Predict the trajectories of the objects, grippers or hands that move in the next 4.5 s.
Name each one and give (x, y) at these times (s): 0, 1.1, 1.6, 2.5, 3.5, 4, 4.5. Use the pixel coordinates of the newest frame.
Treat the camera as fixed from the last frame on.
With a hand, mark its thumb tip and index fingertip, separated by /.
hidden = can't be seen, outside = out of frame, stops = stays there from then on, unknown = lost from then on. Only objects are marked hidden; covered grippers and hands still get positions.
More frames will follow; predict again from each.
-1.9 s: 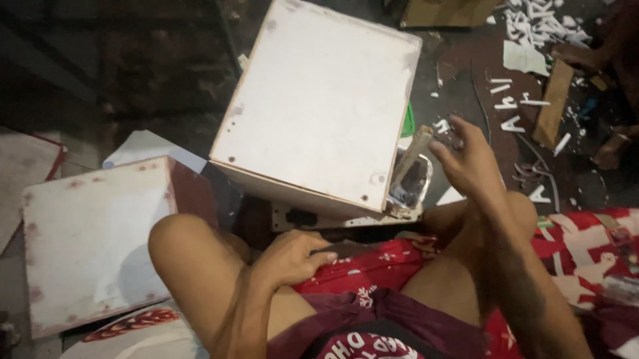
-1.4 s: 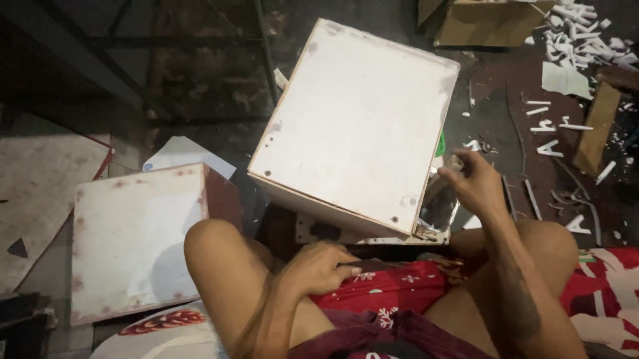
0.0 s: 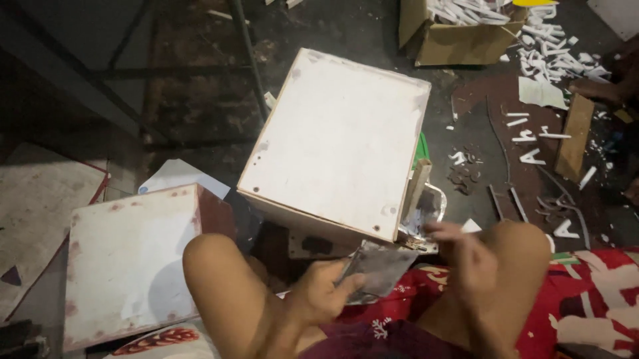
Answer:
plain gray metal scraper: (379, 269) (476, 207) (467, 210) (458, 202) (450, 203) (440, 198) (456, 257)
left hand: (358, 281)/(355, 286) (367, 251)/(335, 196) (383, 241)/(360, 198) (329, 286)/(295, 236) (310, 289)/(289, 255) (245, 329)/(146, 322) unknown
right hand: (459, 237)/(434, 241) (490, 205)/(472, 193) (484, 206)/(463, 189) (469, 199)/(461, 219) (463, 199)/(450, 191) (450, 201)/(440, 195) (466, 262)/(460, 235)

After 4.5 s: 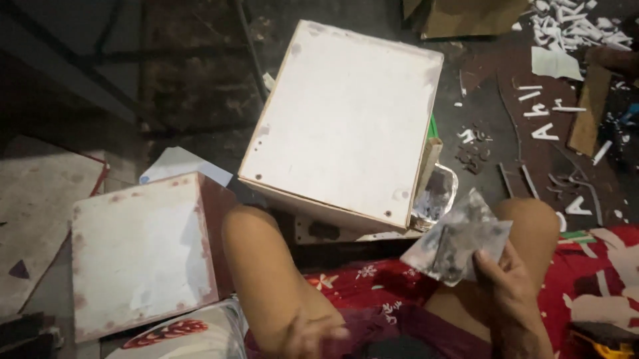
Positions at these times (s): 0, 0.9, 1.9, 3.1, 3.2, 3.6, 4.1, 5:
plain gray metal scraper: (469, 249) (439, 270) (402, 281) (319, 128) (408, 242) (421, 222) (414, 220) (421, 239)
stained trapezoid metal scraper: (439, 244) (399, 299) (396, 320) (350, 160) (334, 145) stops
wooden stirring stick: (427, 168) (427, 168) (427, 168) (428, 178) (429, 177) stops
right hand: (481, 255)/(474, 227) (459, 282)/(456, 266) (440, 180)/(460, 151) (426, 175)/(438, 163) (430, 176)/(439, 162) (437, 185)/(440, 167) (427, 184)/(434, 168) (429, 182)/(437, 166)

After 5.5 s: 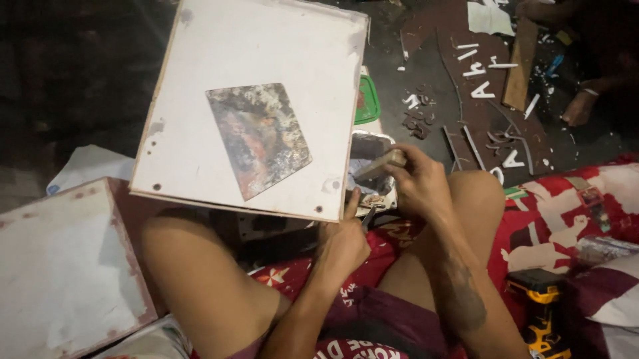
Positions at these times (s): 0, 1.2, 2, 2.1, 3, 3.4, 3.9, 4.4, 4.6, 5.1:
plain gray metal scraper: (367, 219) (368, 219) (366, 217) (367, 216) (368, 219) (369, 220) (367, 221) (376, 219) (379, 223) (382, 246)
wooden stirring stick: (378, 167) (376, 160) (365, 158) (366, 157) (384, 164) (385, 151) (374, 157) (435, 167) (464, 177) (497, 199)
left hand: (361, 238)/(357, 230) (364, 235)/(358, 227) (358, 233)/(356, 211) (357, 233)/(355, 220) (366, 230)/(365, 204) (362, 229)/(355, 204) (359, 229)/(352, 235) (369, 232)/(362, 233) (372, 236)/(362, 244) (371, 250)/(367, 236)
right hand: (385, 170)/(389, 150) (377, 164)/(388, 159) (371, 176)/(363, 157) (368, 175)/(359, 157) (397, 170)/(392, 155) (395, 156)/(396, 142) (389, 166)/(382, 153) (458, 185)/(459, 159) (503, 198)/(503, 174) (551, 231)/(540, 198)

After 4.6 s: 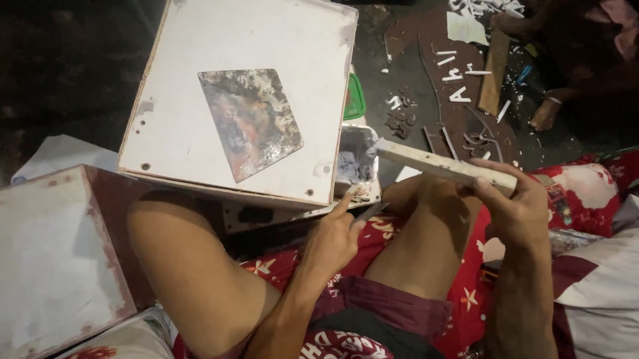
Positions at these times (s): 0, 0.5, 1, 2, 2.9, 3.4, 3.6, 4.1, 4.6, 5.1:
plain gray metal scraper: (365, 214) (370, 232) (351, 239) (322, 238) (308, 238) (307, 235) (306, 252) (299, 244) (304, 261) (304, 260)
wooden stirring stick: (443, 167) (473, 185) (461, 211) (396, 230) (379, 231) (389, 230) (401, 225) (413, 223) (425, 231) (432, 237)
left hand: (358, 227)/(348, 235) (359, 236)/(355, 223) (341, 256)/(334, 208) (319, 258)/(297, 217) (304, 249)/(289, 211) (309, 248)/(293, 218) (311, 259)/(297, 241) (286, 254)/(273, 222) (296, 268)/(299, 230) (300, 271)/(305, 244)
right hand: (477, 186)/(477, 165) (520, 214)/(510, 185) (505, 246)/(505, 213) (435, 273)/(447, 248) (413, 272)/(410, 241) (419, 278)/(422, 247) (431, 269)/(436, 239) (445, 261)/(452, 234) (481, 251)/(476, 230) (517, 269)/(489, 229)

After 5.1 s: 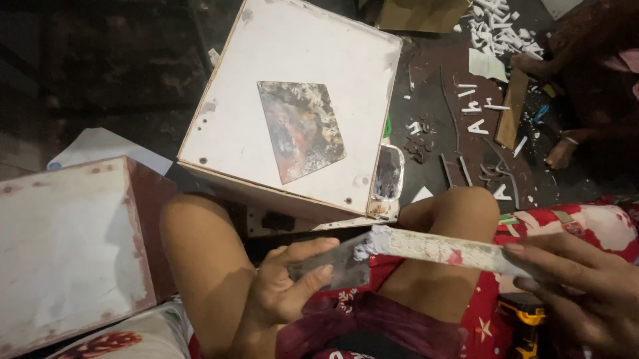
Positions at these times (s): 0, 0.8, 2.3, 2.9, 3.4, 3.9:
plain gray metal scraper: (332, 264) (383, 324) (139, 241) (149, 238) (143, 245) hidden
stained trapezoid metal scraper: (301, 128) (301, 128) (301, 128) (299, 127) (332, 108) (400, 283)
wooden stirring stick: (451, 252) (491, 231) (389, 194) stops
left hand: (326, 275)/(334, 249) (347, 324)/(359, 320) (152, 253)/(86, 245) (155, 250)/(101, 242) (150, 259)/(90, 247) unknown
right hand: (531, 290)/(505, 248) (553, 281)/(542, 242) (314, 134)/(323, 79) (303, 157)/(311, 86) (352, 112)/(365, 68) (422, 262)/(401, 260)

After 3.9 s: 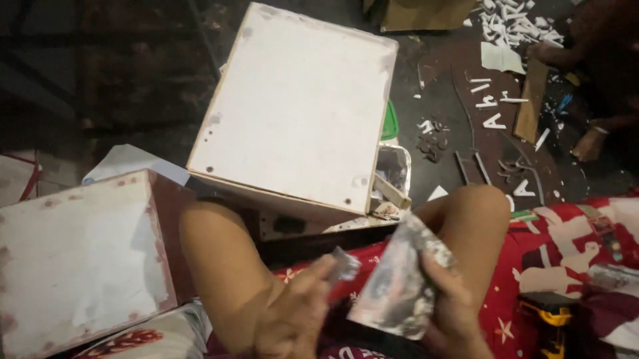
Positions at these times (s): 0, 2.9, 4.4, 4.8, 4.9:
right hand: (429, 261)/(407, 259) (353, 208)/(343, 198) (428, 201)/(424, 176) (267, 218)/(272, 169) (206, 246)/(181, 231)

